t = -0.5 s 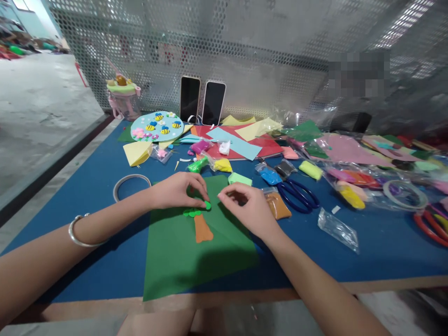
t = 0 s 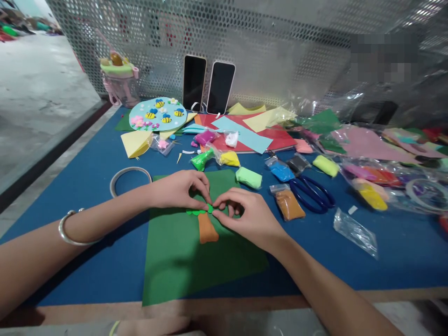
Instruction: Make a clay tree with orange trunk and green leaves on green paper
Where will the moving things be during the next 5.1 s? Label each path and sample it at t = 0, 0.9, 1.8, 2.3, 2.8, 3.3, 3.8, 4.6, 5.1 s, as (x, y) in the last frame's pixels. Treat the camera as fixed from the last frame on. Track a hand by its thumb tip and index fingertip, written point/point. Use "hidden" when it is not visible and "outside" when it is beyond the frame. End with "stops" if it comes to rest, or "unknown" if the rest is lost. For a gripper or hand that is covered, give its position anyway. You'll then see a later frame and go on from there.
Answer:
left hand: (209, 208)/(211, 206) (191, 204)/(207, 207) (181, 208)/(202, 203) (184, 207)/(204, 203) (188, 209)/(206, 204) (187, 208)/(206, 203) (188, 196)/(203, 190) (207, 163)/(210, 152) (211, 166)/(214, 155)
right hand: (216, 212)/(214, 209) (210, 210)/(210, 206) (210, 210)/(206, 204) (217, 209)/(208, 206) (223, 210)/(211, 207) (224, 211)/(210, 208) (243, 180)/(244, 164) (219, 160)/(215, 152) (220, 160)/(217, 157)

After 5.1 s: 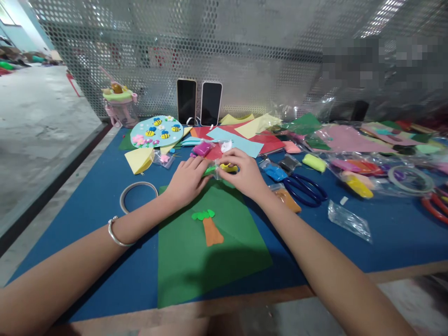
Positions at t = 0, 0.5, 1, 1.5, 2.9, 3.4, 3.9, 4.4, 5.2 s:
small green clay leaf: hidden hidden hidden (244, 146) (239, 150) (217, 168) (217, 163) (208, 159) (215, 160)
clear bag of bright green clay: (210, 170) (210, 168) (212, 171) (203, 164) (203, 164) (196, 169) stops
left hand: (211, 174)/(212, 164) (210, 172)/(210, 163) (212, 176)/(213, 166) (202, 168)/(201, 160) (199, 171)/(200, 159) (215, 169)/(221, 161) (217, 167)/(219, 157) (209, 161)/(211, 154) (213, 159)/(214, 158)
right hand: (218, 168)/(216, 166) (223, 166)/(218, 162) (221, 171)/(218, 169) (241, 150)/(241, 147) (236, 153)/(239, 148) (216, 171)/(222, 164) (218, 164)/(226, 161) (227, 153)/(215, 151) (229, 149)/(212, 157)

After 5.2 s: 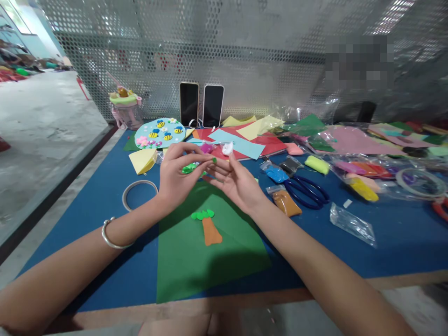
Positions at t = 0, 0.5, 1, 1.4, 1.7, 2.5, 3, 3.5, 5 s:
small green clay leaf: (214, 161) (218, 160) (216, 165) (215, 168) (214, 171) hidden hidden hidden (217, 162)
left hand: (211, 160)/(213, 159) (218, 167)/(218, 144) (221, 177)/(226, 160) (218, 172)/(221, 169) (215, 172)/(220, 168) (214, 171)/(214, 169) (204, 156)/(204, 155) (194, 170)/(202, 163) (215, 164)/(215, 156)
right hand: (227, 151)/(211, 158) (220, 159)/(212, 161) (210, 169)/(206, 171) (214, 168)/(207, 173) (215, 165)/(207, 170) (212, 170)/(211, 171) (230, 154)/(230, 157) (221, 164)/(222, 165) (220, 164)/(218, 163)

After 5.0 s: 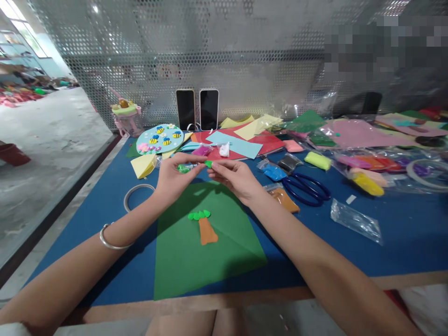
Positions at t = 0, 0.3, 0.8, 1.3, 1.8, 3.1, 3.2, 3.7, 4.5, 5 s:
left hand: (207, 165)/(207, 158) (211, 169)/(213, 160) (209, 170)/(212, 159) (207, 172)/(212, 166) (206, 170)/(210, 165) (211, 166)/(207, 164) (212, 169)/(209, 158) (211, 172)/(213, 165) (209, 163)/(206, 159) (210, 168)/(211, 157)

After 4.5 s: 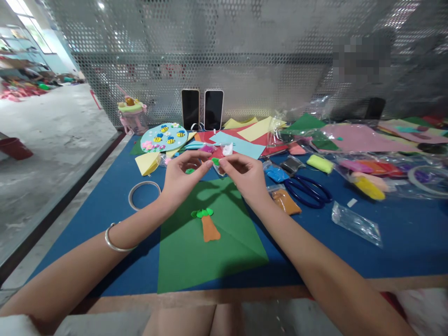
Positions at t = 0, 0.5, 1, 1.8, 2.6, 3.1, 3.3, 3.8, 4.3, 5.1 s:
small green clay leaf: (216, 162) (215, 164) (215, 167) (218, 169) (212, 202) (212, 208) stops
left hand: (215, 162)/(212, 159) (216, 167)/(217, 156) (216, 172)/(221, 162) (217, 174)/(221, 163) (207, 197)/(215, 196) (194, 204)/(211, 207) (195, 207)/(212, 210) (195, 208)/(212, 208) (197, 209)/(214, 208) (202, 213)/(214, 212)
right hand: (218, 162)/(218, 165) (218, 161)/(219, 166) (217, 163)/(218, 168) (223, 162)/(217, 168) (215, 204)/(218, 210) (214, 206)/(220, 214) (214, 207)/(220, 209) (217, 208)/(215, 208) (221, 208)/(217, 210) (222, 209)/(218, 211)

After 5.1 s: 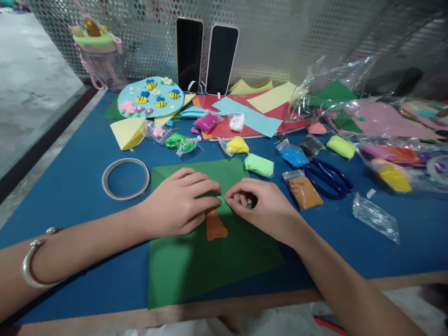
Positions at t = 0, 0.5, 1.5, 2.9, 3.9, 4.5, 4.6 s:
clear bag of bright green clay: (181, 143) (181, 143) (181, 143) (181, 143) (186, 145) (198, 146) (206, 147)
left hand: (206, 205)/(220, 202) (206, 205)/(222, 200) (208, 207)/(221, 202) (184, 206)/(205, 199) (185, 154)/(192, 140) (181, 140)/(190, 137) (188, 143)/(197, 136)
right hand: (231, 199)/(225, 201) (235, 200)/(225, 202) (238, 202)/(222, 199) (235, 209)/(212, 198) (224, 176)/(210, 169) (191, 152)/(185, 142) (197, 154)/(191, 142)

